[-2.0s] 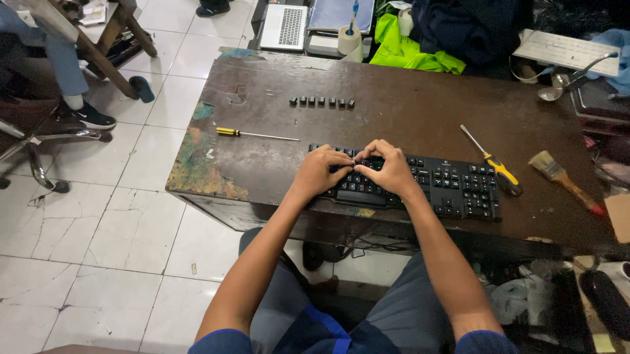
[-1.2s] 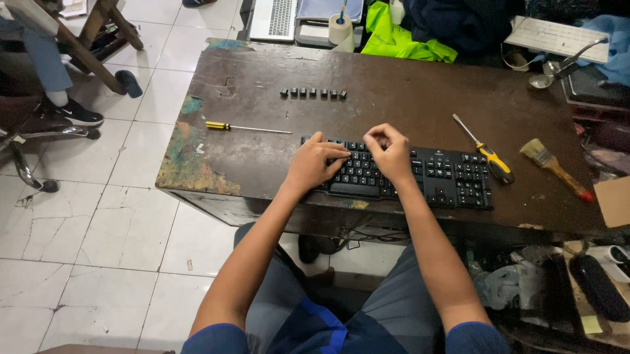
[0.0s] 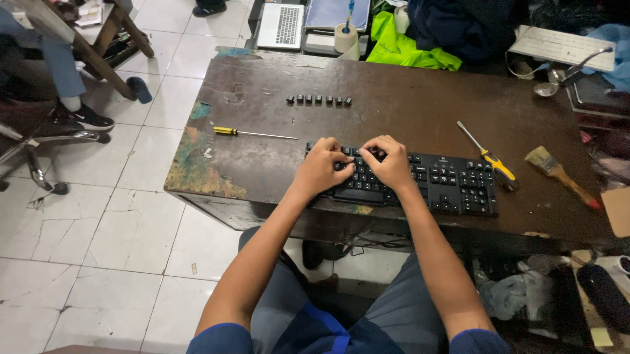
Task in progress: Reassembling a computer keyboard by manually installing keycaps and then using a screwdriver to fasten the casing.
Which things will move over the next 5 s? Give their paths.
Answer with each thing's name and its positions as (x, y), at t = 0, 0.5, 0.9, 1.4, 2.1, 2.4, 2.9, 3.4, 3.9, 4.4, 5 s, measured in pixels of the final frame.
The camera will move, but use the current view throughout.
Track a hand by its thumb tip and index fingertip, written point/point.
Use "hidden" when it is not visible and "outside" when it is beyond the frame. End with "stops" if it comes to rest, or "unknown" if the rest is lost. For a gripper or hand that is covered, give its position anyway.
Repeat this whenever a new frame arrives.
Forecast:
black keycap: (348, 101) (348, 101) (348, 101) (348, 101) (348, 101) (350, 101) (342, 155) stops
left hand: (352, 166)/(349, 163) (353, 173)/(352, 163) (351, 172)/(353, 158) (350, 170)/(351, 161) (350, 170)/(360, 147) (331, 153)/(338, 134) (332, 150)/(337, 144) (342, 164)/(345, 160) stops
right hand: (361, 151)/(362, 151) (361, 151)/(362, 151) (361, 150)/(363, 150) (362, 149)/(363, 150) (350, 108)/(352, 94) (350, 105)/(351, 98) (349, 163)/(348, 154) (350, 168)/(348, 160) stops

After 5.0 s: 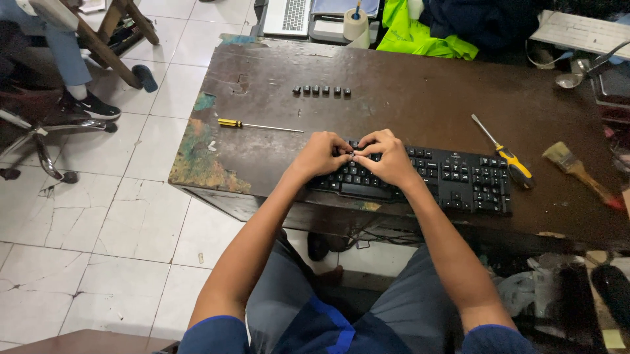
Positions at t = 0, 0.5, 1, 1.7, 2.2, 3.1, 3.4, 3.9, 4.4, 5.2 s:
black keycap: (348, 92) (348, 92) (348, 92) (348, 92) (350, 93) (339, 151) (338, 150) (341, 152) hidden hidden
left hand: (348, 159)/(351, 151) (346, 156)/(348, 150) (355, 168)/(356, 143) (350, 163)/(348, 136) (326, 154)/(324, 128) (328, 143)/(329, 137) (336, 151)/(335, 144) (340, 155)/(339, 150) (336, 155)/(333, 140) (354, 172)/(369, 145)
right hand: (356, 158)/(357, 156) (368, 141)/(367, 142) (370, 140)/(368, 137) (363, 106)/(362, 97) (349, 98)/(349, 88) (345, 157)/(344, 155) (346, 156)/(345, 153) (346, 157)/(344, 151) (350, 143)/(355, 130) (377, 118)/(377, 118)

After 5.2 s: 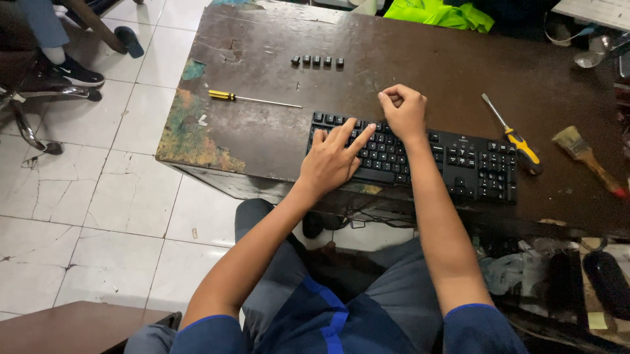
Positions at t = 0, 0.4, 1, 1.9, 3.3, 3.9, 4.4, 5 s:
black keycap: (340, 63) (340, 63) (337, 86) (334, 126) hidden hidden hidden hidden
left hand: (355, 154)/(373, 125) (357, 154)/(376, 123) (342, 55)/(342, 56) (330, 135)/(341, 124) (330, 135)/(334, 130) (334, 141)/(334, 118) (345, 145)/(334, 119) (331, 118)/(331, 108)

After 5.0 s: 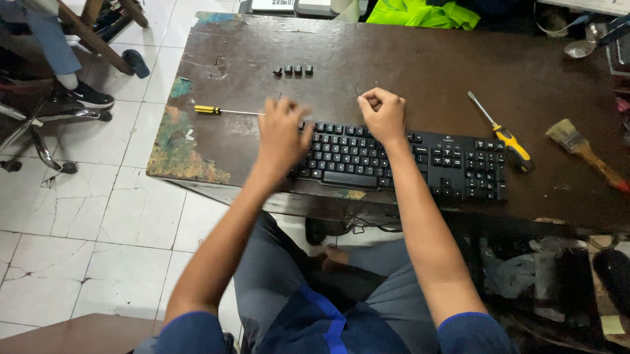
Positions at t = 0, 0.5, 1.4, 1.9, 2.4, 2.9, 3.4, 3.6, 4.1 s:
black keycap: (309, 70) (312, 76) (307, 139) (306, 137) (306, 139) hidden hidden hidden hidden
left hand: (309, 124)/(309, 115) (308, 72)/(310, 73) (303, 146)/(309, 143) (304, 140)/(308, 137) (302, 152)/(306, 148) (302, 149)/(307, 137) (296, 143)/(294, 116) (298, 143)/(300, 125) (289, 137)/(295, 132)
right hand: (362, 99)/(360, 101) (361, 97)/(362, 105) (360, 99)/(361, 101) (360, 98)/(360, 101) (360, 98)/(359, 101) (361, 99)/(360, 101) (363, 98)/(361, 100) (362, 97)/(360, 99) (410, 82)/(407, 83)

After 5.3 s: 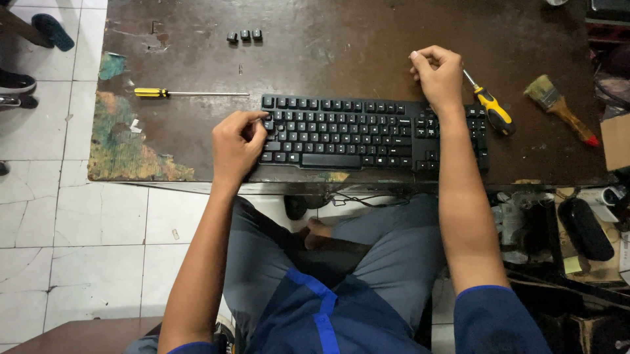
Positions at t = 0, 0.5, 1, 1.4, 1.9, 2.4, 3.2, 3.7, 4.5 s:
left hand: (257, 124)/(267, 118) (264, 128)/(272, 115) (269, 126)/(273, 115) (267, 126)/(272, 115) (361, 131)/(357, 110) (353, 135)/(351, 115) (357, 127)/(351, 124) (356, 125)/(353, 124) (472, 143)/(474, 113)
right hand: (413, 54)/(410, 61) (414, 54)/(411, 60) (509, 56)/(505, 55) (479, 89)/(481, 83) (479, 89)/(481, 84) (480, 90)/(481, 86) (480, 90)/(482, 85) (480, 89)/(481, 85) (481, 151)/(481, 138)

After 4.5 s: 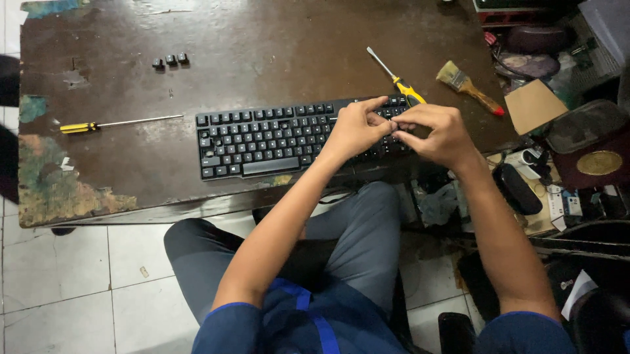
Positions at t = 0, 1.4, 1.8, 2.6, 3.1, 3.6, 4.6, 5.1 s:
black keycap: (393, 126) (404, 144) (402, 144) (403, 143) hidden hidden hidden hidden
left hand: (391, 127)/(389, 100) (359, 130)/(364, 121) (358, 130)/(363, 121) (359, 134)/(363, 125) (296, 137)/(298, 123) (271, 137)/(268, 125) (246, 131)/(253, 117) (242, 131)/(249, 116)
right hand: (396, 132)/(392, 120) (407, 152)/(404, 143) (405, 150)/(402, 141) (404, 162)/(402, 146) (371, 141)/(366, 125) (283, 132)/(276, 123) (286, 120)/(285, 116) (288, 121)/(287, 116)

